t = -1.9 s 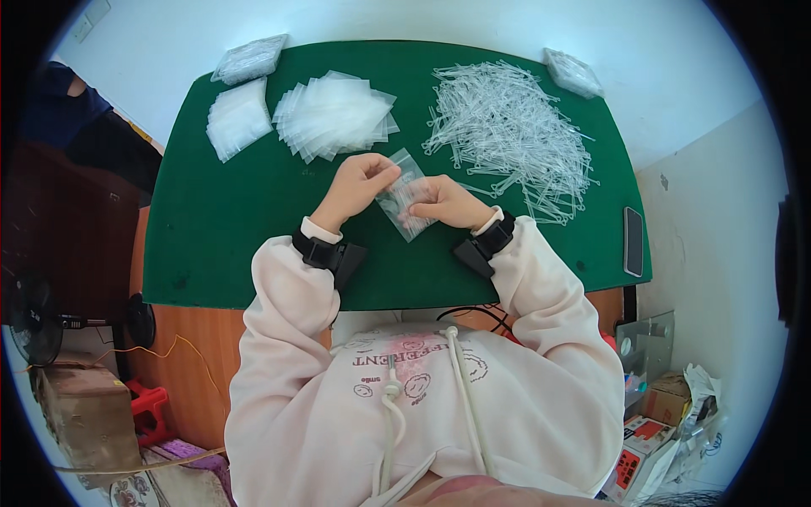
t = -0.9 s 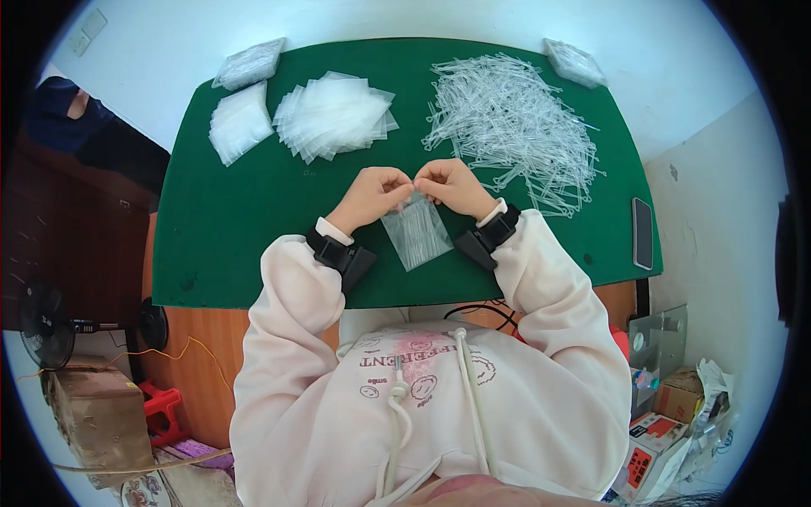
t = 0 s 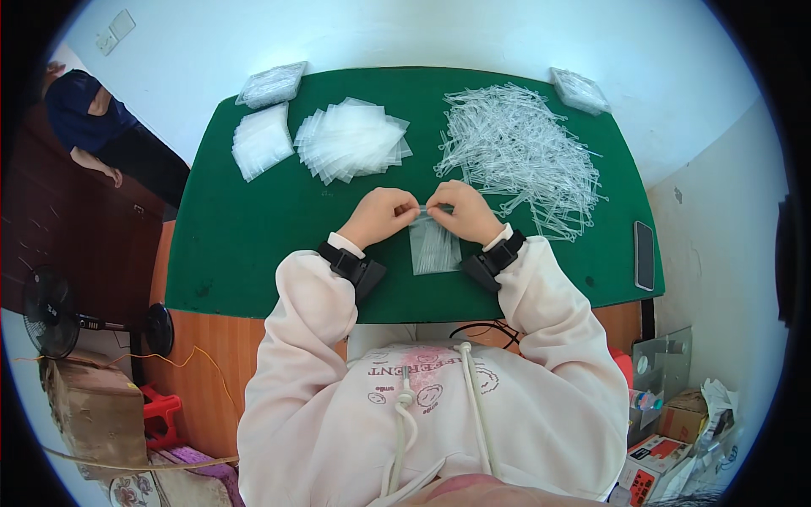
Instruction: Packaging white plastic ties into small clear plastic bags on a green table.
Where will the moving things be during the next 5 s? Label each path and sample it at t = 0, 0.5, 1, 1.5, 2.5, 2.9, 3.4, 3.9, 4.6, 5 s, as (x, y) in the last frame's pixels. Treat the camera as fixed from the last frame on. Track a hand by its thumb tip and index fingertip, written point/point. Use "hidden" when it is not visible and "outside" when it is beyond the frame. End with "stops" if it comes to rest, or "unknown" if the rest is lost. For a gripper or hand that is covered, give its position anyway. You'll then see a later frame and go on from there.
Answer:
small clear zip bag of ties: (433, 241) (435, 230) (429, 242) (440, 222) (430, 180) (426, 195) (427, 210) (419, 213) (428, 236) (436, 228)
left hand: (415, 213)/(412, 210) (410, 205)/(408, 203) (416, 213)/(413, 209) (410, 202)/(407, 201) (403, 184)/(408, 189) (402, 184)/(411, 173) (405, 191)/(407, 190) (402, 186)/(403, 192) (419, 205)/(417, 211) (414, 202)/(412, 207)
right hand: (433, 211)/(434, 209) (448, 201)/(450, 197) (431, 208)/(434, 206) (452, 186)/(456, 186) (455, 176)/(450, 169) (447, 184)/(445, 194) (445, 183)/(443, 192) (441, 197)/(443, 206) (434, 200)/(436, 202) (445, 192)/(447, 192)

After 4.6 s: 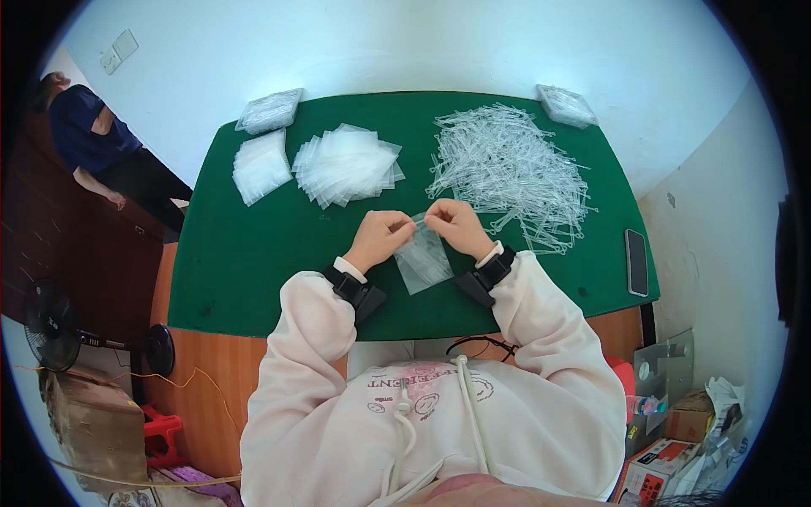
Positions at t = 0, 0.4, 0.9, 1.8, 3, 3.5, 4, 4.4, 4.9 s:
small clear zip bag of ties: (422, 256) (430, 248) (432, 254) (435, 247) (430, 214) stops
left hand: (412, 227)/(411, 232) (408, 224)/(406, 228) (411, 230)/(410, 231) (412, 228)/(410, 229) (411, 218)/(411, 223) (403, 209)/(403, 193) (405, 219)/(411, 211) (400, 219)/(410, 216) (403, 221)/(406, 218)
right hand: (427, 221)/(429, 223) (437, 213)/(439, 213) (431, 226)/(433, 223) (437, 213)/(438, 212) (458, 187)/(459, 196) (467, 183)/(464, 192) (447, 195)/(450, 187) stops

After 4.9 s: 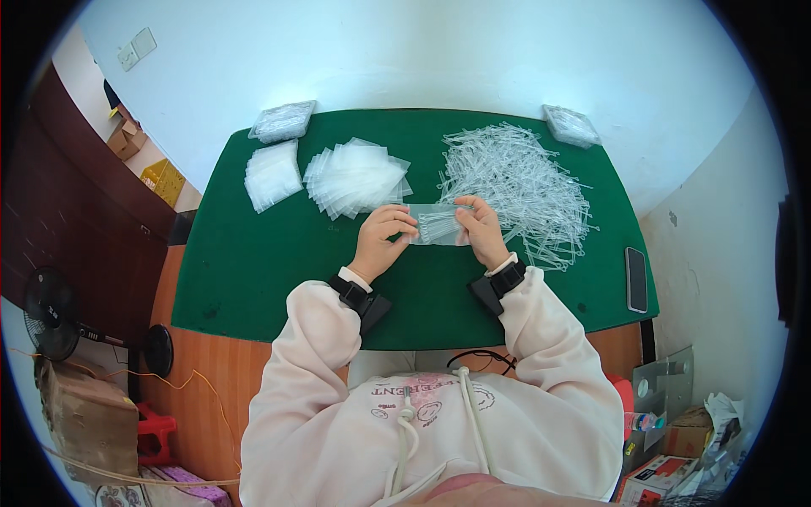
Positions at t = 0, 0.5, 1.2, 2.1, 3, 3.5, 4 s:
small clear zip bag of ties: (437, 224) (425, 226) (399, 222) (274, 183) stops
left hand: (410, 235)/(413, 232) (405, 222)/(403, 222) (372, 218)/(372, 215) (267, 194)/(235, 187) (408, 247)/(406, 219) (412, 220)/(412, 206) (408, 228)/(410, 217)
right hand: (458, 209)/(454, 201) (455, 213)/(455, 210) (469, 205)/(471, 214) (452, 213)/(456, 221) (511, 271)/(498, 246) (556, 276)/(556, 220) (545, 231)/(535, 171)

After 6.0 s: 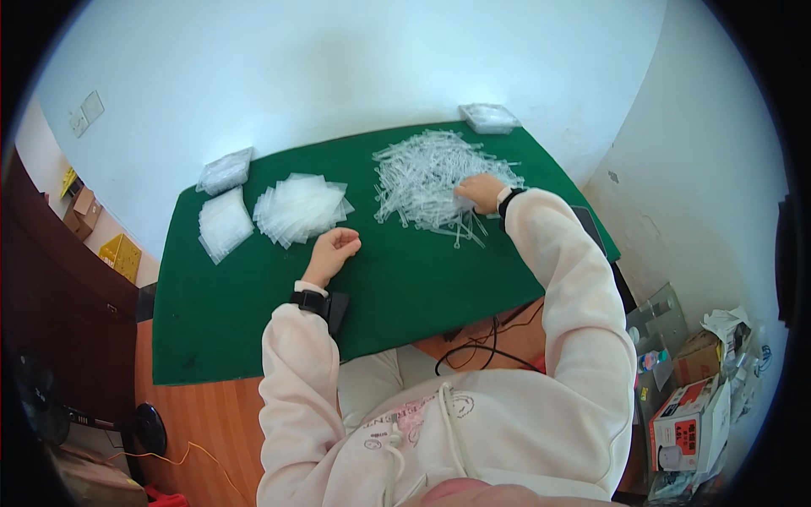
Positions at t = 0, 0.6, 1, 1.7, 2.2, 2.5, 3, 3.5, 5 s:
tangled clump of white plastic ties: (452, 198) (451, 186) (450, 179) (435, 164) (435, 164) hidden hidden hidden hidden
right hand: (476, 205)/(459, 195) (471, 188)/(462, 186) (468, 179)/(457, 177) (456, 166)/(436, 154) (444, 156)/(433, 137) (448, 154)/(440, 140) (479, 195)/(472, 184) (460, 189)/(463, 186) (510, 193)/(510, 192)

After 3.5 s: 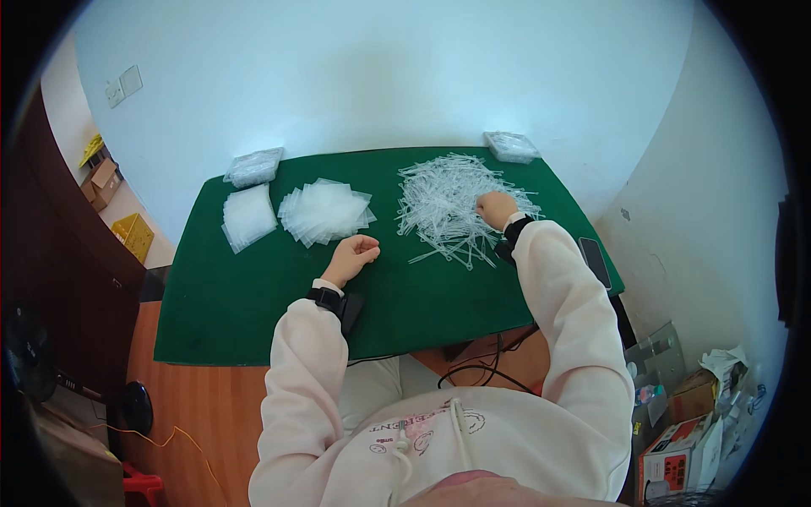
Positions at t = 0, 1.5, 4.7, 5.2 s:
right hand: (478, 213)/(481, 210) (525, 221)/(525, 220) (509, 240)/(509, 239) (512, 241)/(513, 240)

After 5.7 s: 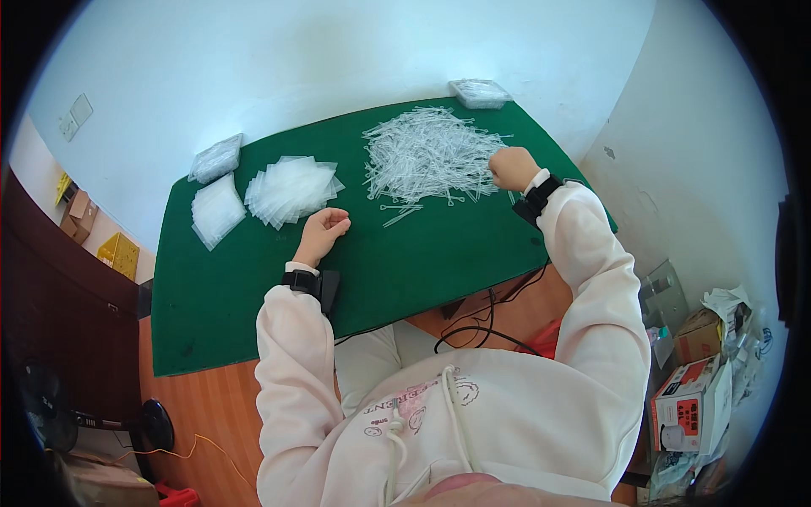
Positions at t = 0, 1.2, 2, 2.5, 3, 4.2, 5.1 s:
small bunch of white plastic ties: hidden (419, 172) (420, 160) (403, 171) (342, 208) (358, 233) (369, 206)
left hand: (347, 223)/(347, 217) (349, 221)/(348, 214) (343, 212)/(345, 210) (340, 212)/(343, 208) (325, 196)/(334, 194) (341, 205)/(349, 198) (363, 216)/(374, 214)
right hand: (499, 177)/(498, 175) (423, 172)/(424, 172) (420, 158)/(420, 158) (405, 169)/(405, 169) (377, 205)/(378, 208) (373, 225)/(371, 224) (376, 202)/(371, 190)

